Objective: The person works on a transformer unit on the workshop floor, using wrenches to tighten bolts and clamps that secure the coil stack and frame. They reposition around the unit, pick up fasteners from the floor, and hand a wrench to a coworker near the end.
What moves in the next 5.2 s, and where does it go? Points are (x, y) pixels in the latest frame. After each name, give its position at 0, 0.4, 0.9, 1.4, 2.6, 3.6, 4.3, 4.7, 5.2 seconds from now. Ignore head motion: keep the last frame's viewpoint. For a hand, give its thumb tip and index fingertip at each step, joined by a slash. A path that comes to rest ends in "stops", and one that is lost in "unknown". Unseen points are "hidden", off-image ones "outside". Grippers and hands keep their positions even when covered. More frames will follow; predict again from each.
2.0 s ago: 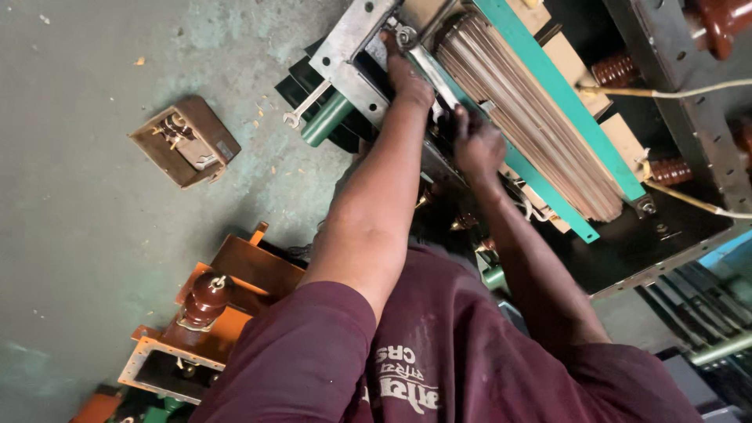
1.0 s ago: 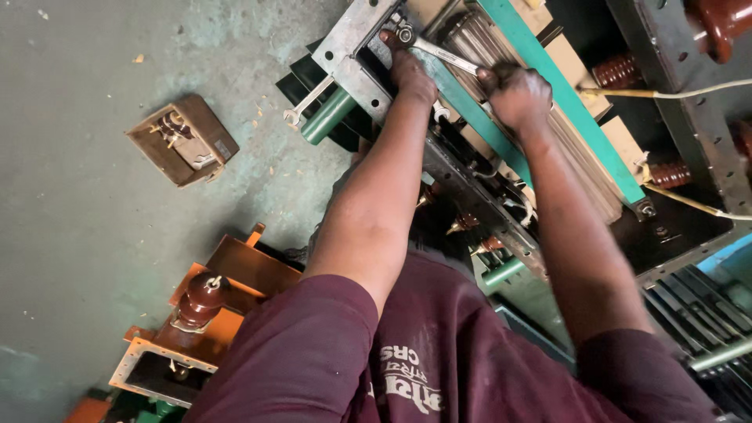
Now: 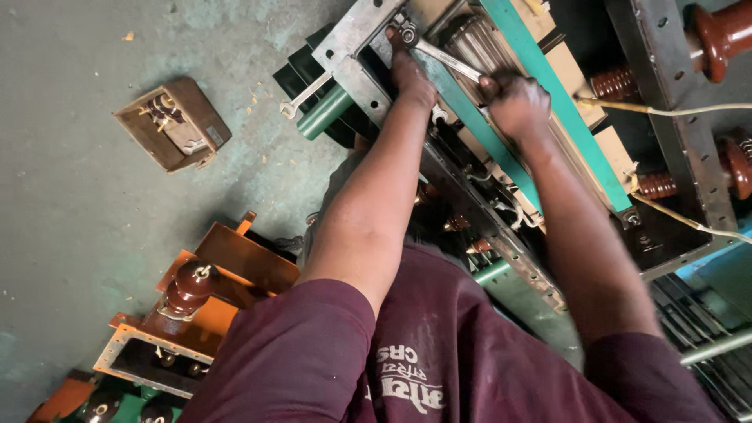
long ring spanner: (472, 74) (436, 93) (476, 73) (444, 92) (472, 70) (481, 61) (480, 59) (471, 70) (461, 83)
large open-ended wrench: (432, 106) (433, 107) (433, 108) (433, 105) (422, 92) (432, 109) (423, 94) (419, 88) (416, 90)
left hand: (384, 15)/(408, 38) (374, 7)/(407, 8) (377, 17)/(406, 24) (379, 10)/(420, 5) (374, 14)/(409, 19) (382, 25)/(413, 19) (375, 11)/(406, 17) outside/(396, 5) (378, 30)/(401, 18)
right hand: (487, 80)/(499, 82) (446, 114)/(453, 119) (486, 74)/(493, 76) (464, 98)/(471, 106) (468, 79)/(488, 80) (488, 71)/(507, 70) (474, 72)/(499, 66) unknown

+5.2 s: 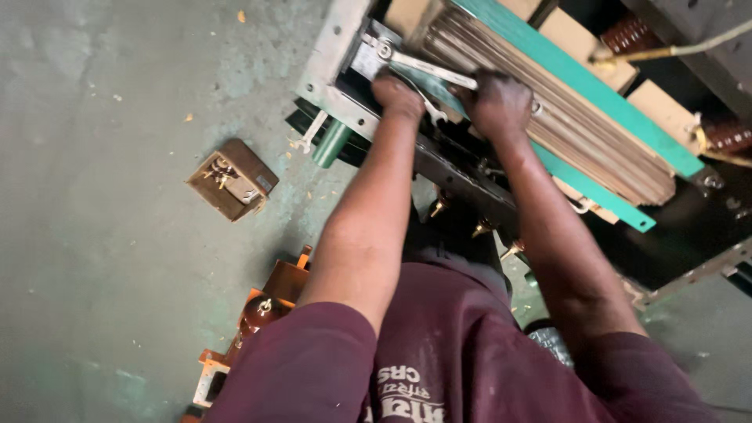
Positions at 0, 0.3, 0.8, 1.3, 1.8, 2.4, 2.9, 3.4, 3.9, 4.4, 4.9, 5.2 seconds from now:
long ring spanner: (458, 79) (463, 96) (445, 87) (484, 134) (486, 153) (489, 156) (483, 157) (485, 158) (488, 162) (494, 164) (489, 169) (486, 171)
large open-ended wrench: (421, 99) (424, 104) (416, 93) (414, 105) (410, 101) (414, 104) (418, 106) (421, 109) stops
left hand: (370, 54)/(392, 37) (389, 54)/(405, 51) (420, 71)/(411, 72) (409, 127)/(404, 119) (391, 63)/(394, 62) (399, 58)/(395, 60) (413, 116)/(408, 105) (413, 116)/(409, 106) (410, 117)/(407, 100) (410, 99)/(411, 99) (413, 76)/(417, 77) (401, 68)/(407, 67)
right hand: (450, 86)/(473, 82) (463, 111)/(478, 82) (453, 115)/(459, 90) (495, 146)/(501, 147) (498, 169)/(505, 166) (503, 168)/(509, 160) (499, 168)/(509, 173) (501, 165)/(506, 168) (501, 171)/(512, 173) (503, 172)/(514, 172) (499, 175)/(512, 177) (495, 181)/(508, 181)

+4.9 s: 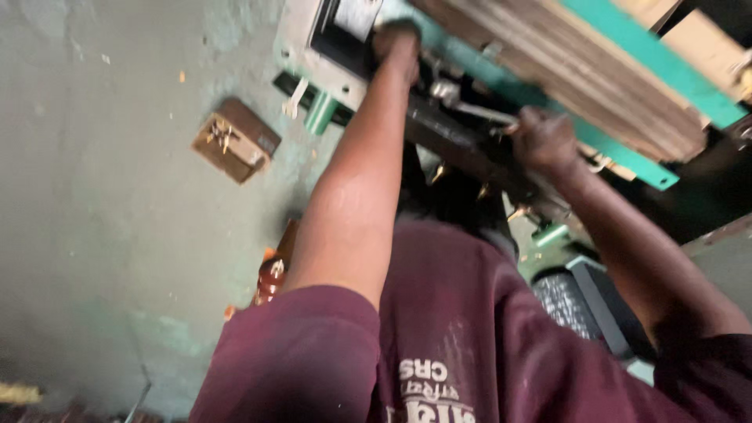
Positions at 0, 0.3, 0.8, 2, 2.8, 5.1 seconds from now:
long ring spanner: (499, 118) (495, 121) (518, 123) (535, 152) (407, 67) (447, 259)
large open-ended wrench: (423, 59) (422, 55) (412, 60) (481, 178) (383, 89) hidden
left hand: (412, 9)/(417, 10) (398, 1)/outside (380, 7)/(391, 6) (509, 133)/(507, 155) (379, 94)/(377, 84) (465, 262)/(450, 267)
right hand: (509, 124)/(525, 126) (505, 132)/(520, 131) (516, 137)/(531, 138) (524, 201)/(504, 191) (463, 256)/(462, 251) outside

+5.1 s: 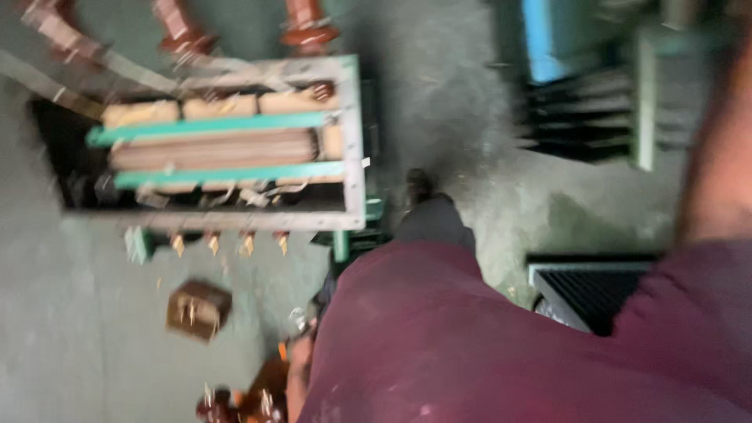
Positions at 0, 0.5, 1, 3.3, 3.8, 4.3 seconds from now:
long ring spanner: (301, 322) (331, 360) (352, 363) (297, 342) stops
large open-ended wrench: hidden hidden (335, 337) (287, 317) stops
left hand: (315, 316)/(320, 330) (337, 322)/(342, 345) (328, 312)/(339, 334) (288, 311)/(298, 328) (286, 310)/(298, 325) (284, 305)/(298, 319)
right hand: (638, 31)/(648, 35) (653, 18)/(661, 17) unknown

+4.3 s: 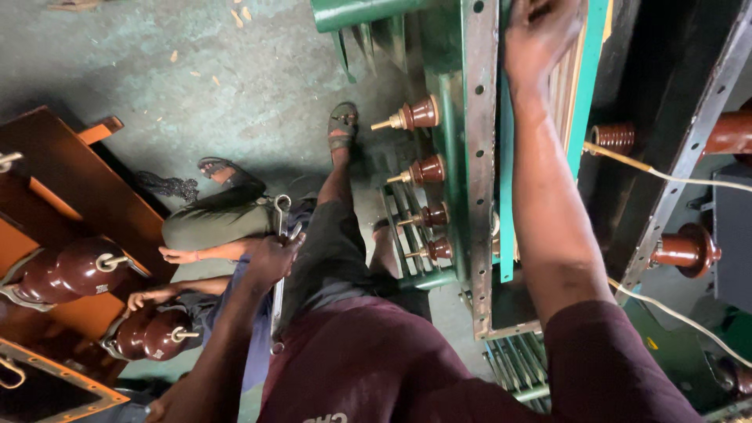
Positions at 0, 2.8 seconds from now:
long ring spanner: (280, 275) (306, 210)
large open-ended wrench: (293, 235) (308, 192)
left hand: (305, 235)/(297, 259) (324, 191)/(321, 214)
right hand: outside (510, 29)/(514, 37)

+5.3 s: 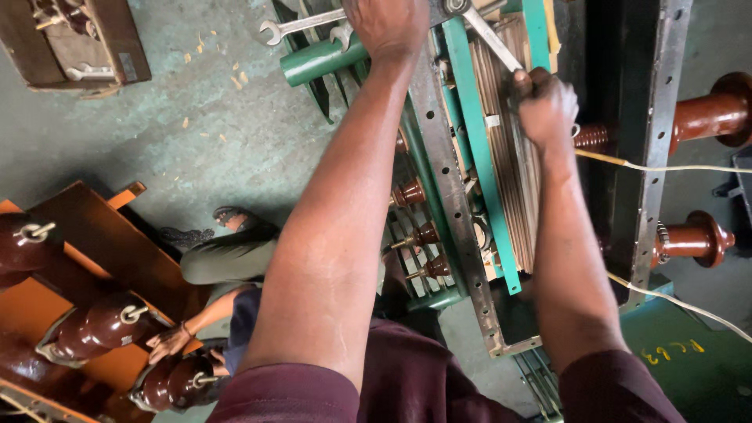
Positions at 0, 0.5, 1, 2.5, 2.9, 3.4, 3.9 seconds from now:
long ring spanner: (512, 65) (500, 79) (539, 124) (516, 377) (603, 410) outside outside
large open-ended wrench: hidden hidden outside (477, 372) (570, 387) outside outside
small open-ended wrench: (303, 24) (303, 24) (294, 18) (474, 346) (406, 275) (407, 313) (529, 344)
right hand: (518, 71)/(528, 88) (506, 84)/(512, 101) (543, 136)/(537, 158) (489, 407)/(495, 406) (566, 412)/(571, 422) outside outside

